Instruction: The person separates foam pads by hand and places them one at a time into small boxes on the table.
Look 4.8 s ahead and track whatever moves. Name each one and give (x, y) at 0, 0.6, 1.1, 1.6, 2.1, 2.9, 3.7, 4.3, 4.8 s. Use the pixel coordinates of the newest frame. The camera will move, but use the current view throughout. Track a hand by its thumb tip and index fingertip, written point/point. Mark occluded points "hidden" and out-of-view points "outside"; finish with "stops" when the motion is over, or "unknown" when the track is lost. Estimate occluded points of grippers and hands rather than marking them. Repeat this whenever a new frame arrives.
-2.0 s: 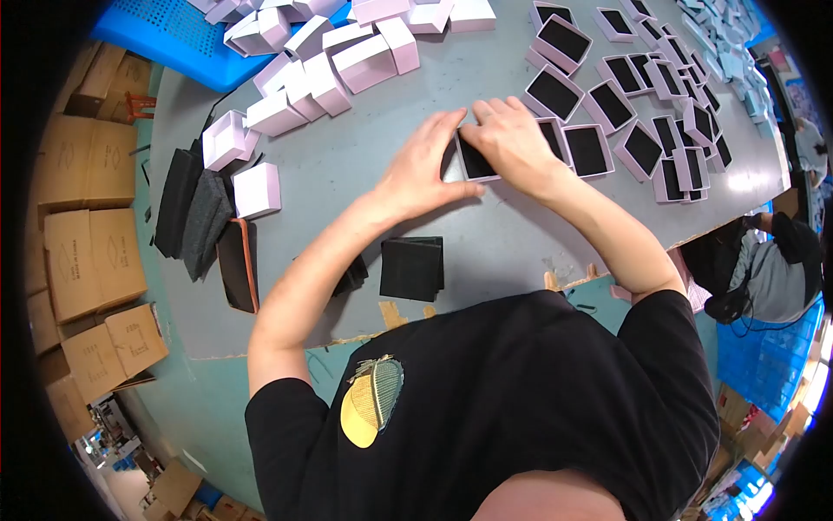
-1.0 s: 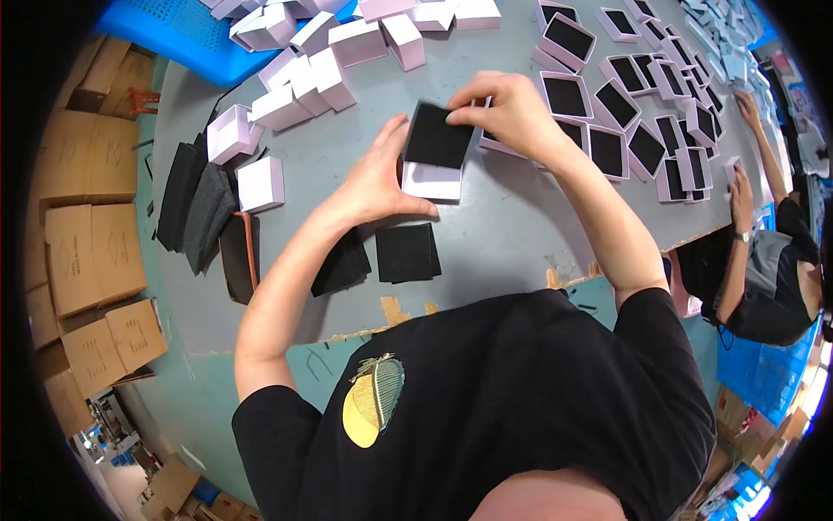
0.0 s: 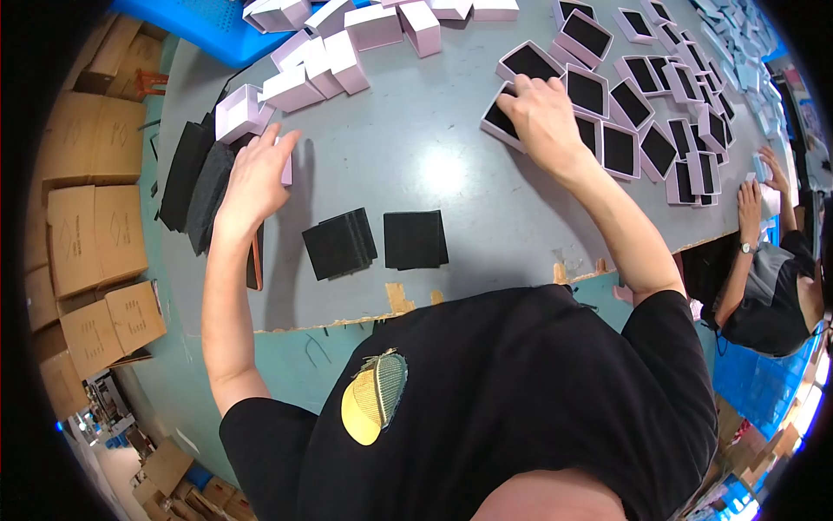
small lilac box: (508, 117) (538, 74) stops
small lilac box: (284, 164) (405, 153) (486, 151) (561, 127) stops
small lilac box: (346, 63) (346, 63) (346, 63) (406, 77) (436, 146) (506, 111) stops
small lilac box: (323, 70) (323, 70) (323, 70) (323, 70) (323, 70) (326, 72) (440, 143) stops
small lilac box: (292, 89) (292, 89) (292, 89) (292, 89) (292, 89) (265, 93) (299, 126) (309, 126) (392, 200)
black foam pad: (505, 116) (539, 73) stops
black foam pad: (414, 240) (439, 212) (486, 151) (561, 127) stops
black foam pad: hidden (413, 236) (413, 236) (421, 243) (451, 123) (504, 112) stops
black foam pad: (337, 245) (337, 245) (337, 245) (337, 245) (337, 245) (359, 242) (443, 131) (441, 140) (441, 140)
black foam pad: hidden hidden hidden hidden hidden hidden (412, 227) (412, 227) (399, 169)
left hand: (276, 187)/(293, 135) (384, 183)/(388, 121) (460, 178)/(460, 104) (395, 105)/(407, 51) (428, 174)/(422, 85) (328, 89)/(323, 36) (435, 174)/(411, 87) (281, 145)/(296, 91) (399, 218)/(365, 141)
right hand: (516, 110)/(514, 109) (453, 192)/(449, 181) (483, 129)/(487, 129) (426, 234)/(421, 217) (471, 113)/(471, 99) (373, 231)/(372, 213) (449, 115)/(449, 104) (444, 213)/(428, 201) (413, 147)/(409, 136)

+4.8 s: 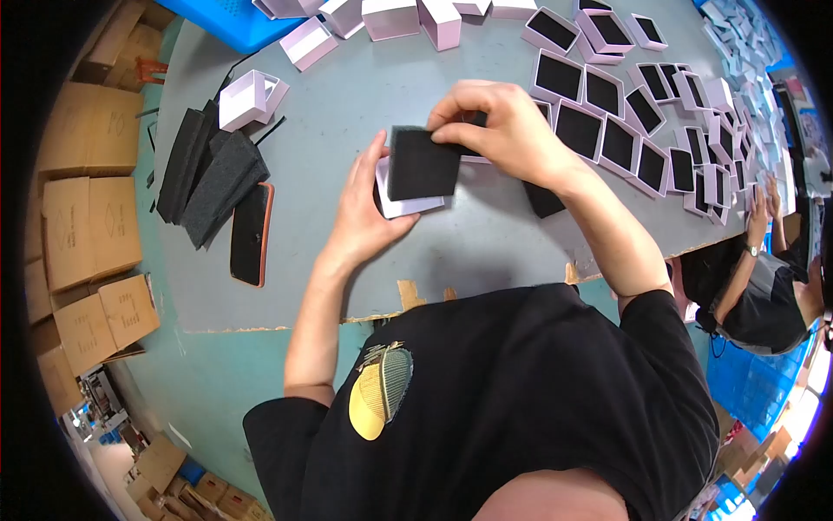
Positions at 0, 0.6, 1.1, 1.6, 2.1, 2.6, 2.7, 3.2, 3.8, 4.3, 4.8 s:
small lilac box: (409, 195) (486, 229) (500, 226) (500, 226) (500, 226) (523, 196) (554, 191) (659, 158) (682, 158) hidden hidden
small lilac box: (440, 23) (440, 23) (457, 24) (376, 185) (403, 195) (415, 170) (445, 160) (594, 124) (618, 136) (635, 147) (635, 147)
black foam pad: (423, 164) (486, 227) (500, 225) (500, 225) (500, 225) (524, 193) (554, 189) (660, 157) (683, 157) hidden hidden
black foam pad: (543, 199) (543, 199) (572, 190) (428, 134) (396, 197) (418, 169) (450, 158) (600, 124) (624, 137) (637, 146) (637, 146)
left hand: (415, 214)/(384, 133) (481, 254)/(466, 185) (442, 5)/(475, 1) (346, 176)/(357, 165) (368, 167)/(376, 156) (404, 161)/(397, 124) (437, 148)/(428, 103) (590, 101)/(585, 76) (614, 160)/(616, 107) (429, 125)/(420, 88) (205, 243)/(187, 195)
right hand: (441, 142)/(436, 130) (498, 217)/(499, 208) (570, 193)/(558, 164) (435, 116)/(425, 97) (384, 170)/(387, 165) (484, 256)/(462, 212) (524, 245)/(512, 197) (643, 177)/(677, 152) (736, 215)/(738, 220) (715, 190)/(720, 181) (253, 179)/(217, 184)

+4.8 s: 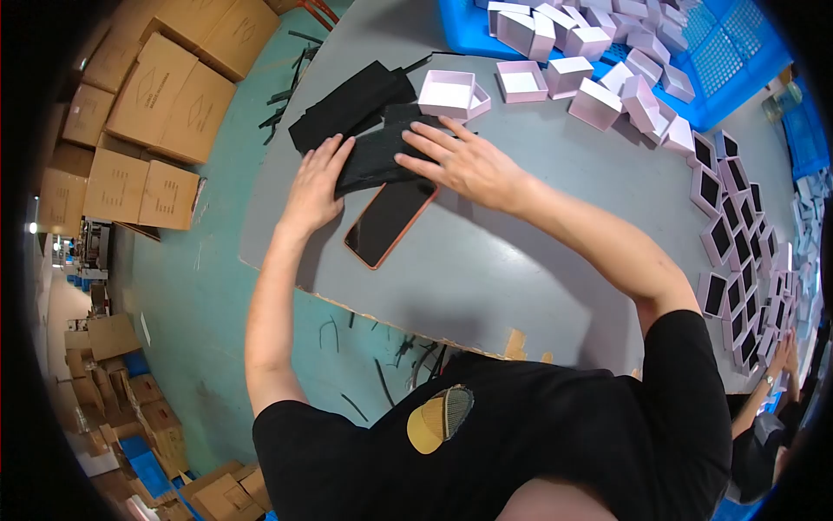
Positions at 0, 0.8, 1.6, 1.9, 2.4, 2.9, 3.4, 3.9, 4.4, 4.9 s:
stack of black foam pads: (404, 120) (438, 116) (550, 187) (613, 263) (658, 281) (686, 319) (683, 313) (679, 288) (681, 270) (681, 270)
stack of black foam strips: (380, 158) (348, 139) (471, 209) (575, 262) (596, 256) (603, 248) (603, 248) (603, 248) (616, 252) (612, 236)
thin black foam offcut: (456, 150) (456, 150) (587, 223) (607, 309) (623, 315) (550, 344) (456, 369) hidden hidden hidden
left hand: (334, 193)/(350, 139) (332, 148)/(327, 136) (458, 231)/(446, 201) (558, 297)/(560, 266) (564, 280)/(586, 235) (661, 334)/(658, 305) (460, 382)/(458, 380) (526, 331)/(519, 307) (588, 260)/(604, 249) (608, 211)/(604, 206)
right hand: (441, 171)/(405, 153) (441, 116)/(436, 95) (550, 177)/(529, 149) (614, 250)/(610, 230) (669, 265)/(654, 254) (698, 308)/(681, 286) (700, 301)/(681, 277) (687, 269)/(675, 255) (667, 249)/(687, 210) (612, 239)/(614, 188)

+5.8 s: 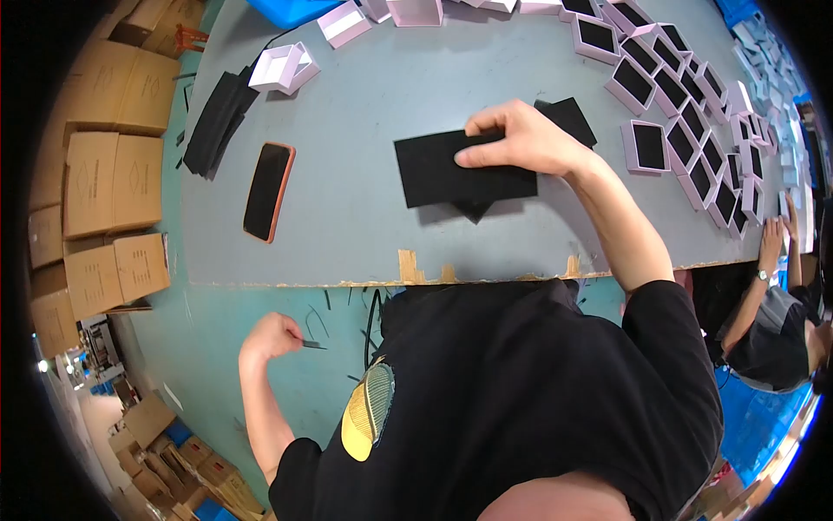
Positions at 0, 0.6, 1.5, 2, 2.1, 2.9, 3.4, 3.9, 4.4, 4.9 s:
small lilac box: outside outside outside outside outside (533, 77) (585, 76) (618, 83) stops
small lilac box: (415, 12) (415, 12) (415, 12) (415, 12) (415, 12) (415, 12) (415, 12) (463, 50) (512, 74) (562, 59)
stack of black foam pads: (568, 122) (568, 122) (568, 122) (580, 146) (581, 141) (550, 156) (550, 156) hidden hidden hidden
stack of black foam strips: (465, 168) (483, 156) (469, 140) (466, 186) stops
black foam pad: hidden hidden hidden (588, 140) (587, 134) (568, 38) (584, 75) (618, 83) stops
black foam pad: hidden hidden hidden hidden hidden (553, 161) (553, 161) (560, 98) (514, 60) (562, 55)
left hand: (298, 346)/(294, 338) (446, 167)/(424, 121) (422, 161)/(430, 124) (411, 130)/(423, 100) (411, 59)/(433, 7) (521, 98)/(532, 27) (493, 57)/(517, 11) (436, 35)/(462, 15) (490, 108)/(489, 36) (386, 60)/(387, 20)
right hand: (462, 160)/(483, 154) (479, 147)/(475, 135) (496, 145)/(473, 111) (564, 116)/(551, 85) (603, 124)/(594, 94) (585, 35)/(586, 32) (586, 64)/(588, 61) (576, 96)/(578, 88) (512, 58)/(515, 51) (564, 56)/(564, 58)

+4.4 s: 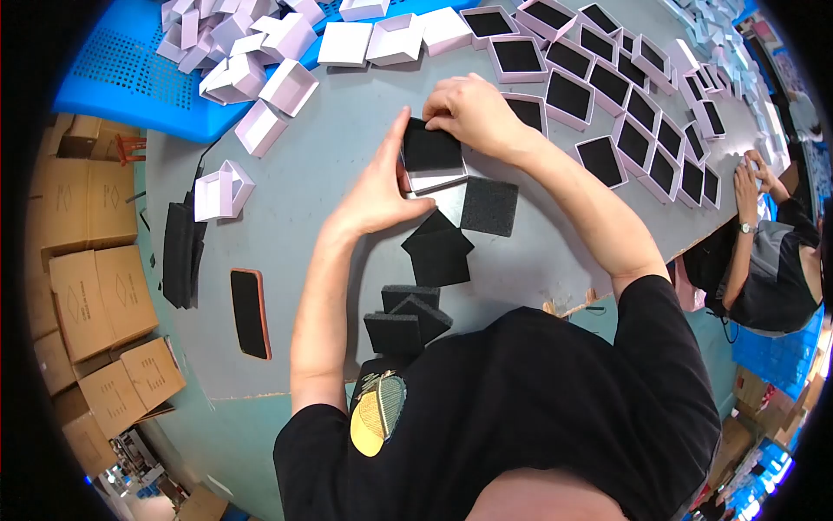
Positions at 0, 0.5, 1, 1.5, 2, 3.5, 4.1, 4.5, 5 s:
small lilac box: (433, 162) (485, 121) (499, 80) stops
small lilac box: (213, 195) (213, 195) (237, 175) (410, 166) (439, 70) stops
small lilac box: (239, 186) (239, 186) (239, 186) (239, 186) (235, 183) (501, 131) stops
small lilac box: (260, 128) (260, 128) (260, 128) (260, 128) (260, 128) (259, 131) (431, 199) (437, 199) (499, 206)
black foam pad: (431, 146) (483, 118) (498, 80) stops
black foam pad: (489, 206) (489, 206) (512, 215) (411, 168) (439, 68) stops
black foam pad: (440, 259) (440, 259) (440, 259) (440, 259) (429, 264) (494, 131) stops
black foam pad: (436, 223) (436, 223) (436, 223) (436, 223) (436, 223) (438, 241) (425, 196) (436, 201) (499, 207)
left hand: (424, 193)/(401, 110) (308, 171)/(294, 128) (258, 192)/(213, 151) (433, 197)/(381, 115) (252, 194)/(208, 177) (266, 159)/(253, 149) (430, 230)/(391, 138) (430, 213)/(412, 135) (269, 108)/(274, 108)
right hand: (431, 126)/(432, 116) (487, 98)/(488, 99) (523, 204)/(509, 184) (441, 183)/(435, 179) (444, 249)/(435, 223) (448, 229)/(441, 216) (440, 171)/(437, 167) (451, 197)/(443, 188) (419, 302)/(393, 288)

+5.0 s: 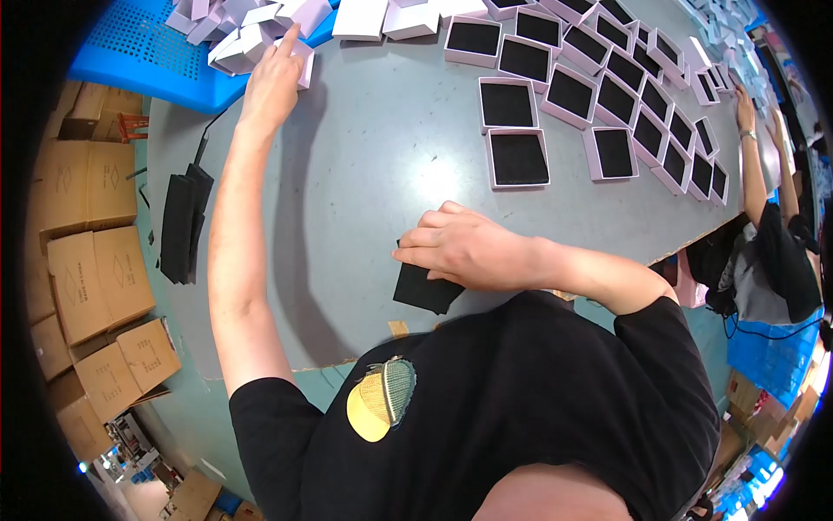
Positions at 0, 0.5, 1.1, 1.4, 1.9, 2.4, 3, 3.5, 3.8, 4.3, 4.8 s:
small lilac box: (299, 64) (320, 107) (466, 134) (496, 119) stops
small lilac box: (410, 18) (410, 18) (410, 18) (413, 20) (399, 115) (406, 147) (437, 111) stops
small lilac box: (359, 20) (359, 20) (359, 20) (359, 20) (359, 20) (359, 20) (357, 36) (379, 200) (389, 201) (408, 140) (497, 127)
black foam pad: (427, 284) (422, 188) (465, 132) (495, 117) stops
black foam pad: hidden (429, 232) (429, 232) (408, 230) (450, 176) (405, 147) (436, 110) stops
black foam pad: hidden (418, 262) (418, 262) (418, 262) (418, 262) (418, 262) (401, 238) (375, 163) (383, 197) (406, 138) (497, 125)
left hand: (281, 76)/(287, 76) (308, 125)/(297, 121) (459, 153)/(435, 89) (418, 39)/(410, 4) (399, 142)/(384, 138) (434, 170)/(376, 89) (346, 47)/(370, 7) (373, 222)/(353, 167) (394, 230)/(354, 151) (411, 189)/(406, 86) (492, 163)/(511, 82)
right hand: (432, 276)/(406, 260) (444, 164)/(438, 150) (475, 103)/(471, 91) (420, 236)/(400, 220) (457, 155)/(450, 142) (401, 130)/(396, 125) (411, 220)/(398, 221) (392, 141)/(385, 133) (393, 173)/(392, 169) (520, 205)/(524, 131) (668, 196)/(718, 177)

